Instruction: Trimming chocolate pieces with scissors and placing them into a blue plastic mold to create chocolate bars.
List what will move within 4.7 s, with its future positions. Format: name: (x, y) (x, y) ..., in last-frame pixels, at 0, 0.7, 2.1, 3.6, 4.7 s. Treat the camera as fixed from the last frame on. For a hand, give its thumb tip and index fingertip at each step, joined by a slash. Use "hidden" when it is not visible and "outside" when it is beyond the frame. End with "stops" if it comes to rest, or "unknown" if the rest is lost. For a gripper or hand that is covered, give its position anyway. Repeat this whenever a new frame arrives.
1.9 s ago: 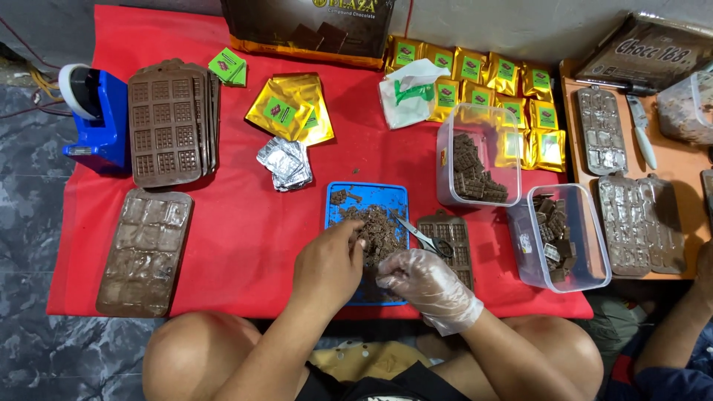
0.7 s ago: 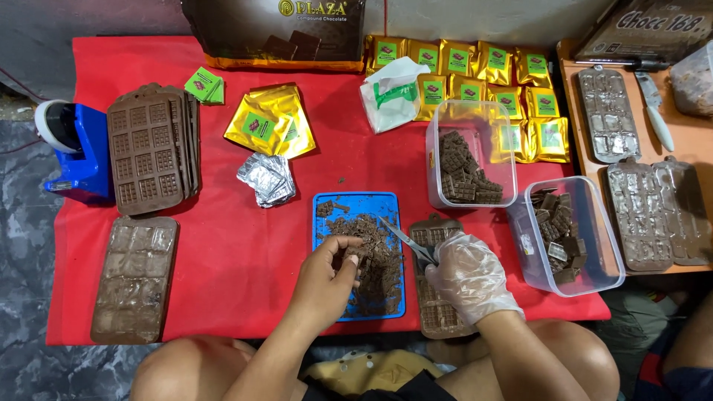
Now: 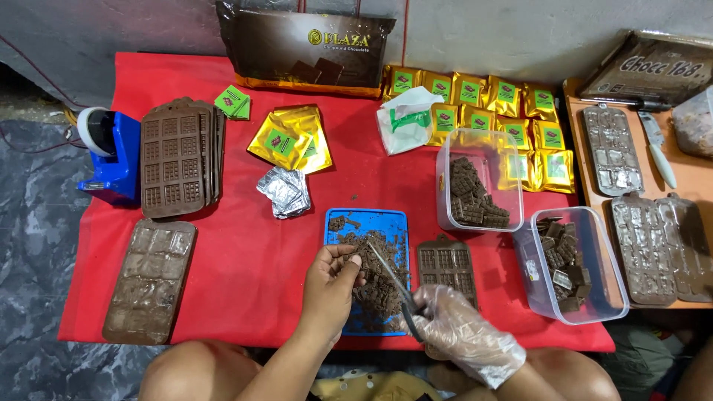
black-handled metal scissors: (401, 290) (382, 299) (382, 293) stops
right hand: (403, 319)/(412, 319) (385, 324)/(387, 335) (401, 324)/(386, 331) (385, 318)/(392, 328) (393, 324)/(392, 327)

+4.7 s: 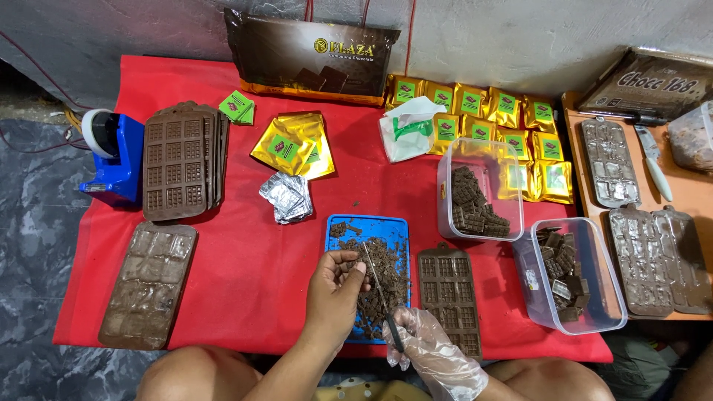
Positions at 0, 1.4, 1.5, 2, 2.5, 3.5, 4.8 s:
left hand: (361, 266)/(359, 258) (362, 267)/(355, 235) (362, 265)/(352, 243) (367, 267)/(364, 252) stops

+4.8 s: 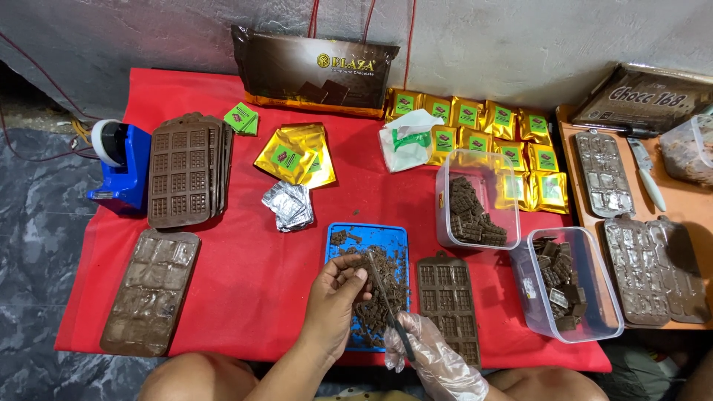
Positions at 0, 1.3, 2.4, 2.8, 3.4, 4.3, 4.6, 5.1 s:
left hand: (364, 273)/(361, 260) (364, 273)/(362, 260) (359, 272)/(353, 250) (361, 272)/(354, 253) (361, 272)/(354, 257) (360, 272)/(351, 263) (356, 270)/(345, 254) (357, 270)/(350, 261)
right hand: (390, 331)/(388, 343) (396, 339)/(398, 344) (391, 332)/(388, 344) (391, 321)/(383, 346) (401, 340)/(390, 349) (394, 339)/(394, 342) (397, 317)/(385, 346) (397, 315)/(388, 343)

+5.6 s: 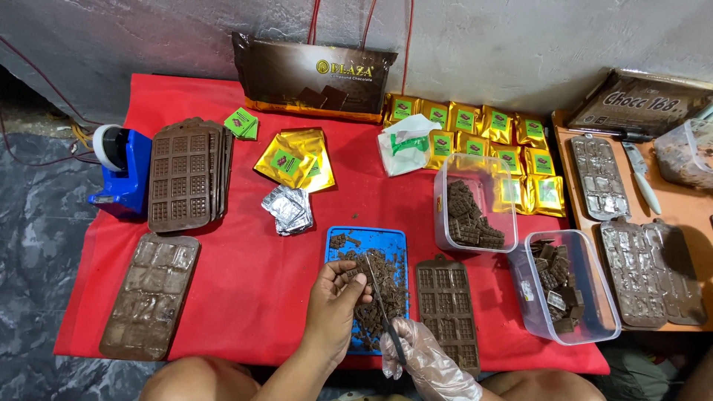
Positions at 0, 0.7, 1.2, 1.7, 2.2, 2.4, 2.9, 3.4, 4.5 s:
black-handled metal scissors: (382, 307) (397, 303) (387, 308) (387, 308) (384, 306) (389, 305) (385, 307) stops
left hand: (362, 276)/(355, 266) (357, 275)/(351, 243) (358, 273)/(347, 253) (357, 272)/(346, 254) (355, 271)/(344, 254) (356, 271)/(343, 253) (360, 274)/(348, 257) (360, 275)/(350, 264) (361, 276)/(352, 266)
right hand: (391, 336)/(390, 350) (399, 324)/(397, 344) (395, 333)/(391, 350) (400, 329)/(397, 354) (400, 337)/(402, 349) (403, 319)/(395, 348) (403, 338)/(403, 342) (399, 325)/(400, 347) (396, 341)/(398, 341)

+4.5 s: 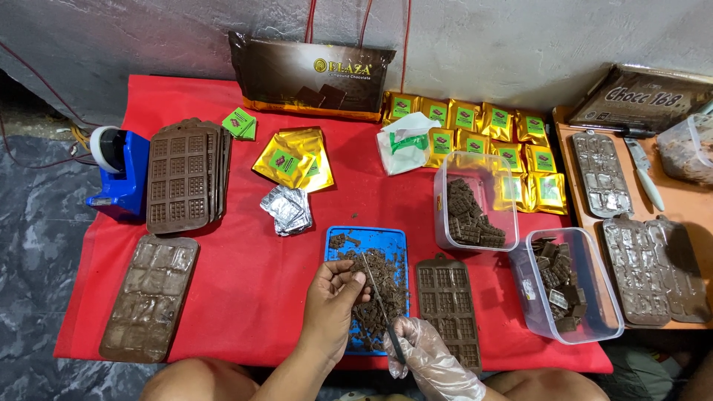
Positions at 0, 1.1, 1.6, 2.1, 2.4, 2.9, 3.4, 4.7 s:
black-handled metal scissors: (382, 307) (383, 307) (388, 305) (384, 304) (387, 304) (398, 292) (400, 307) (401, 268)
small molded chocolate bar piece: (358, 268) (359, 266) (360, 266) (360, 269) (360, 267) (357, 265) (354, 272) (372, 279)
left hand: (360, 276)/(352, 266) (360, 275)/(352, 263) (359, 274)/(352, 263) (363, 275)/(355, 263) (361, 275)/(353, 263) (358, 274)/(354, 255) (356, 281)/(353, 261) (367, 279)/(368, 274)
right hand: (397, 342)/(398, 342) (393, 334)/(385, 351) (402, 319)/(389, 350) (405, 340)/(396, 344) (398, 324)/(388, 346) (404, 318)/(412, 322) (405, 329)/(419, 331) (375, 284)/(385, 270)

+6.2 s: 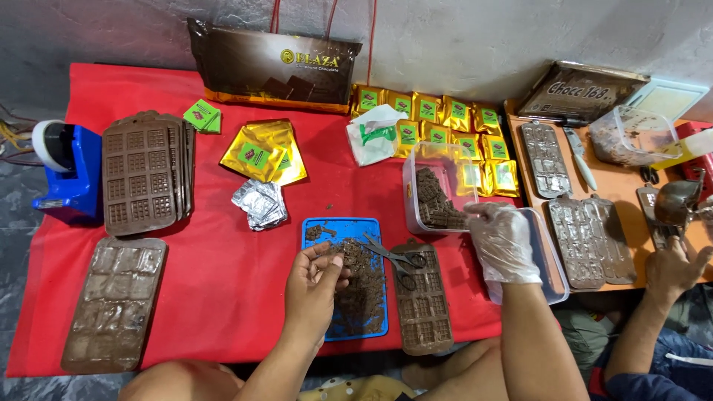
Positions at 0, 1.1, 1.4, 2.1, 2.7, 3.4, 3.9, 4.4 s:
black-handled metal scissors: (392, 256) (392, 257) (378, 245) (378, 245) (378, 245) hidden hidden hidden
left hand: (337, 258)/(330, 248) (305, 271)/(312, 258) (318, 282)/(322, 264) (316, 280)/(315, 252) (312, 277)/(314, 248) (298, 277)/(309, 247) (295, 280)/(308, 246) (295, 282)/(307, 248)
right hand: (473, 217)/(465, 213) (413, 276)/(419, 268) (355, 275)/(365, 259) (352, 271)/(355, 265) (353, 276)/(355, 266) (352, 252)/(349, 235) (361, 238)/(354, 228) (352, 254)/(351, 253)

